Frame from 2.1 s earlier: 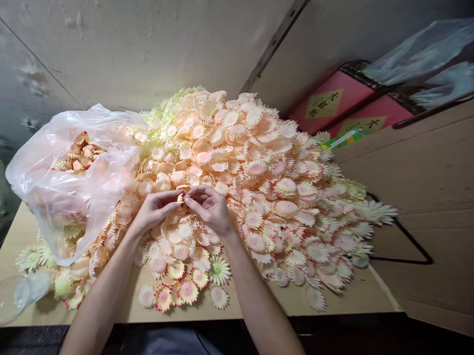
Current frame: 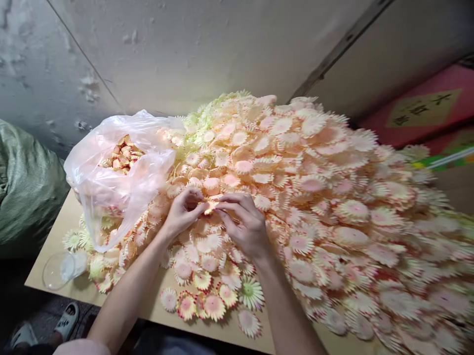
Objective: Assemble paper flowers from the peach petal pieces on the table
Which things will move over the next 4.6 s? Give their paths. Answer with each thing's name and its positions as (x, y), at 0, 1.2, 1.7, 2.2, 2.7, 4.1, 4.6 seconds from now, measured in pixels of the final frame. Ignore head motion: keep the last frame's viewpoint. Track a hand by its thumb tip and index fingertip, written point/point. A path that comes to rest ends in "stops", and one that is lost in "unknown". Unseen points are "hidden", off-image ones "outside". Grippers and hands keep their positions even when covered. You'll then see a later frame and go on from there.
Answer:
small stack of yellow-peach petal pieces with red tips: (210, 206) (201, 209) (197, 206) (209, 207) (192, 198) (207, 200) (212, 199)
left hand: (213, 205)/(202, 202) (203, 201)/(195, 198) (202, 201)/(193, 198) (209, 203)/(204, 204) (204, 199)/(197, 199) (214, 207)/(204, 203) (214, 206)/(208, 205)
right hand: (218, 211)/(214, 210) (213, 220)/(203, 214) (206, 226)/(189, 218) (234, 190)/(232, 194) (235, 195)/(236, 190) (208, 201)/(215, 197) (209, 203)/(215, 197)

